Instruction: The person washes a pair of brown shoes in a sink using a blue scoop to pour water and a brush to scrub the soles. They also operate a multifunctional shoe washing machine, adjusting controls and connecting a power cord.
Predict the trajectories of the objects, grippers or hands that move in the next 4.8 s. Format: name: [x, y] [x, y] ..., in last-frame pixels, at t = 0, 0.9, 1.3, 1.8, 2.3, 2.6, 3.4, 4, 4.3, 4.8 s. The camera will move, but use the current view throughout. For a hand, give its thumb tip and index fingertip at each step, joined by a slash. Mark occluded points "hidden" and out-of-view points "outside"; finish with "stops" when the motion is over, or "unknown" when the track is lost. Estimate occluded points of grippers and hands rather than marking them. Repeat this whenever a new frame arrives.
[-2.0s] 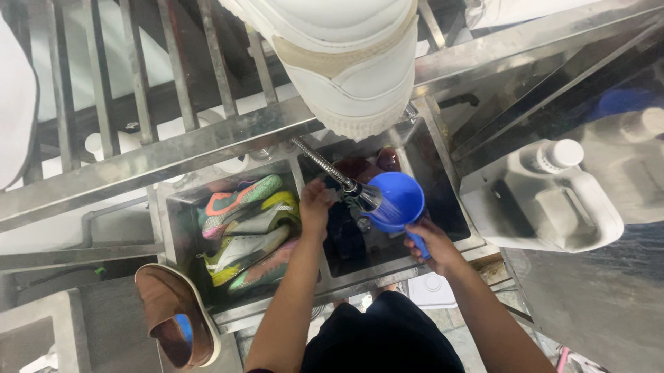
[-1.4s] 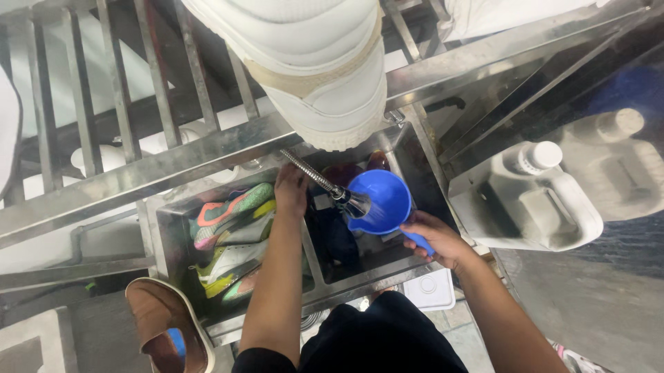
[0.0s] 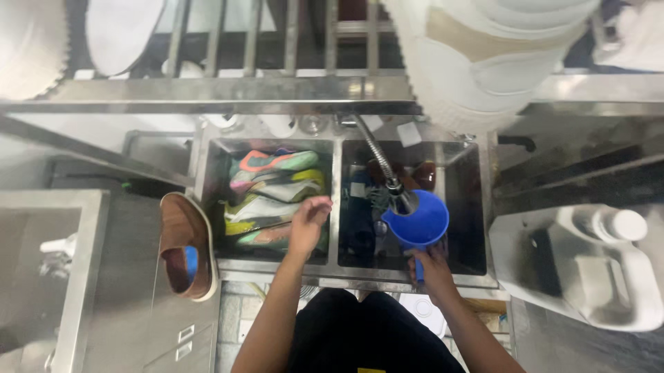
blue plastic scoop: [418, 219] [292, 234] [297, 236] [291, 240] [304, 211] [309, 206] [301, 221] [308, 215] [297, 220] [274, 235]
mint green and pink sneaker: [266, 237] [266, 237] [266, 237] [275, 229] [288, 234] [294, 235] [251, 218] [243, 196] [230, 175] [240, 175]
left hand: [323, 211]/[325, 203] [270, 249]/[275, 237] [279, 245]/[284, 233] [270, 236]/[259, 229] [258, 222]/[254, 224] [275, 248]/[262, 234] [237, 221]/[221, 210] [220, 207]/[203, 201] [220, 196]/[204, 194] [230, 200]/[217, 196]
right hand: [415, 252]/[412, 250] [312, 254]/[319, 245] [318, 252]/[325, 245] [298, 264]/[311, 260] [326, 222]/[335, 231] [329, 223]/[334, 230] [326, 235]/[332, 229] [340, 235]/[344, 224] [320, 240]/[325, 227] [294, 247]/[294, 240]

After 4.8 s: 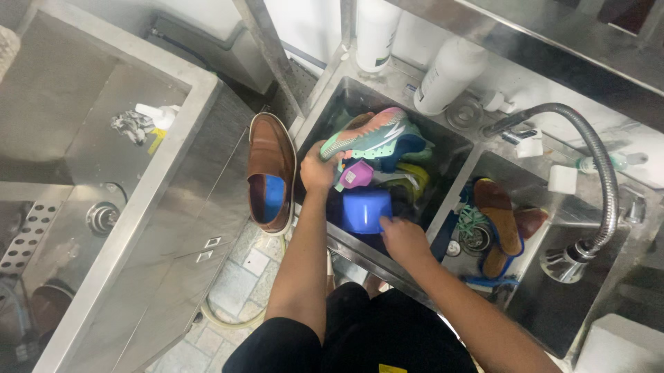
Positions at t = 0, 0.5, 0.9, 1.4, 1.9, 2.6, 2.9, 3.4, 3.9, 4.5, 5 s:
blue plastic scoop: [366, 211] [369, 200] [364, 205] [409, 225] [460, 224] [465, 234] [462, 232] [452, 221] [455, 223] [454, 211] [452, 218]
mint green and pink sneaker: [366, 135] [365, 140] [364, 139] [366, 157] [381, 188] [391, 197] [358, 205] [371, 215] stops
white and yellow sneaker: [357, 122] [357, 122] [357, 122] [357, 122] [357, 122] [357, 122] [357, 122] [357, 122] [382, 174] [379, 168] [369, 175]
left hand: [342, 156]/[328, 144] [339, 162]/[323, 147] [338, 160]/[327, 146] [335, 170]/[328, 155] [336, 192]/[337, 175] [379, 216]/[381, 181] [349, 225]/[364, 196] [383, 202]/[378, 177] [359, 189]/[366, 163] [363, 231]/[369, 181] [354, 174]/[338, 152]
right hand: [382, 234]/[385, 228] [376, 216]/[381, 213] [393, 208]/[394, 214] [449, 245]/[442, 248] [489, 262]/[478, 261] [488, 275]/[476, 271] [484, 271]/[473, 268] [475, 259]/[463, 258] [478, 260]/[468, 259] [473, 251]/[466, 247] [472, 257]/[462, 254]

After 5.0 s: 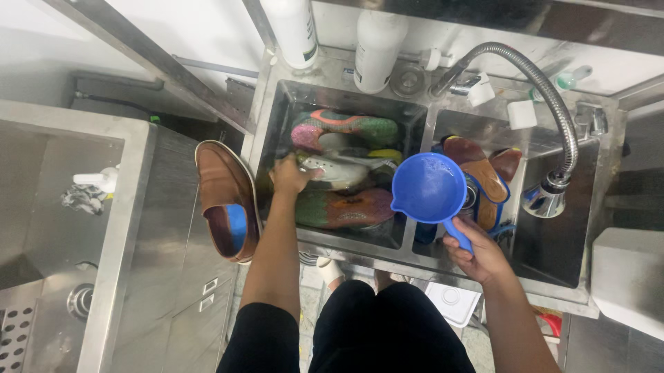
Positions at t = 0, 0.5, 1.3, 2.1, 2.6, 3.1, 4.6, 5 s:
blue plastic scoop: [428, 188] [429, 186] [431, 188] [323, 191] [114, 257] [59, 270] stops
white and yellow sneaker: [330, 172] [332, 180] [323, 184] [274, 203] hidden hidden hidden hidden
brown leather loafer: [227, 202] [227, 202] [227, 202] [168, 318] outside outside [77, 361] [54, 338]
left hand: [322, 174]/[300, 157] [325, 197]/[310, 179] [305, 200]/[284, 181] [198, 351]/[185, 361] outside outside outside outside
right hand: [458, 219]/[449, 219] [459, 217]/[450, 219] [442, 221]/[440, 229] [355, 228]/[364, 225] [154, 289]/[161, 282] [85, 287]/[94, 283] outside outside

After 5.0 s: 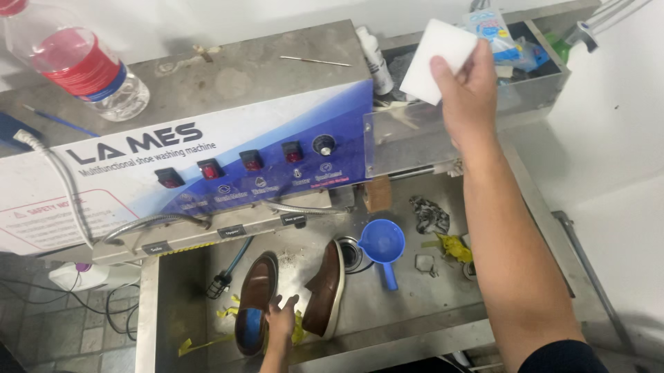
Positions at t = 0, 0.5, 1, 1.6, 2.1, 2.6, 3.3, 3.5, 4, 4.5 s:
white sponge: [438, 61] [386, 303] [305, 353] [281, 333] [334, 292] [374, 273] [353, 339] [341, 352] [332, 368] [297, 340]
black and red utility knife: hidden hidden hidden hidden hidden [445, 65] [361, 275] [346, 300] [338, 314] [338, 296]
left hand: [295, 296]/[279, 295] [375, 318]/[373, 279] [303, 352]/[301, 340] [276, 331]/[272, 315] [330, 288]/[326, 277] [371, 270]/[368, 258] [356, 301]/[348, 287] [341, 311]/[331, 311] [333, 330]/[331, 322] [288, 303]/[288, 312]
right hand: [431, 64]/[446, 42] [385, 315]/[392, 288] [314, 351]/[309, 341] [417, 167]/[420, 162] [422, 100]/[449, 79] [449, 56]/[471, 29] [370, 267]/[360, 252] [354, 286]/[345, 277] [343, 298]/[334, 293] [348, 293]/[342, 289]

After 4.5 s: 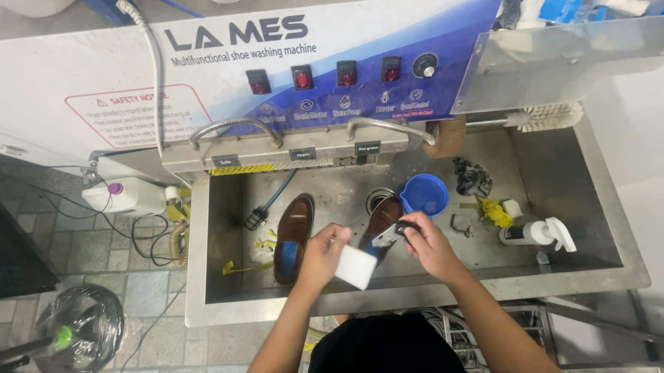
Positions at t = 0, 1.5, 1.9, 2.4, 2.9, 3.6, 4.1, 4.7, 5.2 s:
white sponge: [355, 266] [347, 248] [346, 245] [346, 245] [339, 240] [322, 230] [349, 246] [352, 246] [381, 255]
black and red utility knife: [395, 232] [369, 254] [359, 255] [358, 251] [352, 251] [363, 262] [385, 240] [384, 246] [401, 229]
left hand: [349, 231]/[347, 241] [342, 249]/[336, 239] [351, 262]/[329, 234] [349, 265]/[331, 236] [341, 259]/[324, 232] [330, 248]/[305, 226] [352, 271]/[337, 238] [351, 269]/[335, 237] [385, 280]/[379, 243]
right hand: [408, 231]/[400, 226] [365, 264]/[371, 247] [358, 265]/[362, 249] [355, 261]/[360, 246] [352, 262]/[358, 248] [364, 271]/[369, 260] [372, 235]/[374, 232] [372, 240]/[373, 237] [392, 238]/[393, 233]

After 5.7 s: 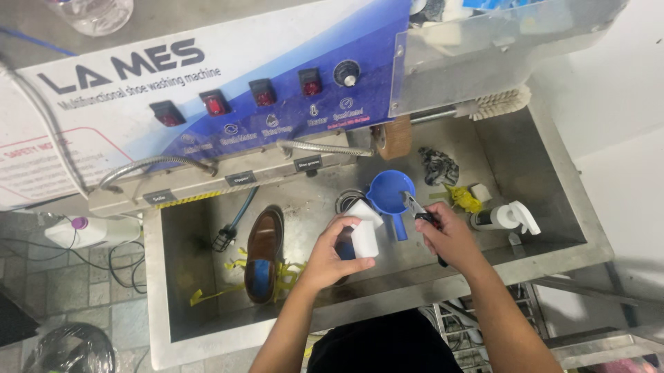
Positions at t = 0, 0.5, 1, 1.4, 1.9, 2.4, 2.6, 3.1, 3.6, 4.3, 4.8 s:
white sponge: [364, 237] [370, 233] [388, 236] [472, 344] outside [606, 365] [583, 354] hidden hidden hidden hidden
white sponge piece: [363, 212] [367, 213] [384, 208] [481, 327] outside outside outside hidden hidden hidden hidden
black and red utility knife: [423, 216] [538, 76] outside hidden hidden hidden hidden hidden hidden hidden hidden
left hand: [370, 263]/[361, 228] [379, 253]/[369, 223] [396, 259]/[384, 220] [461, 368]/[481, 330] outside/[541, 368] [602, 367]/[604, 359] [584, 350]/[582, 344] [568, 341]/[559, 340] [565, 344]/[556, 342] [566, 339]/[558, 337] [568, 339]/[557, 336]
right hand: [419, 222]/[420, 219] [537, 105]/[553, 74] [461, 161]/[462, 151] [491, 333]/[487, 322] outside outside outside outside outside outside outside

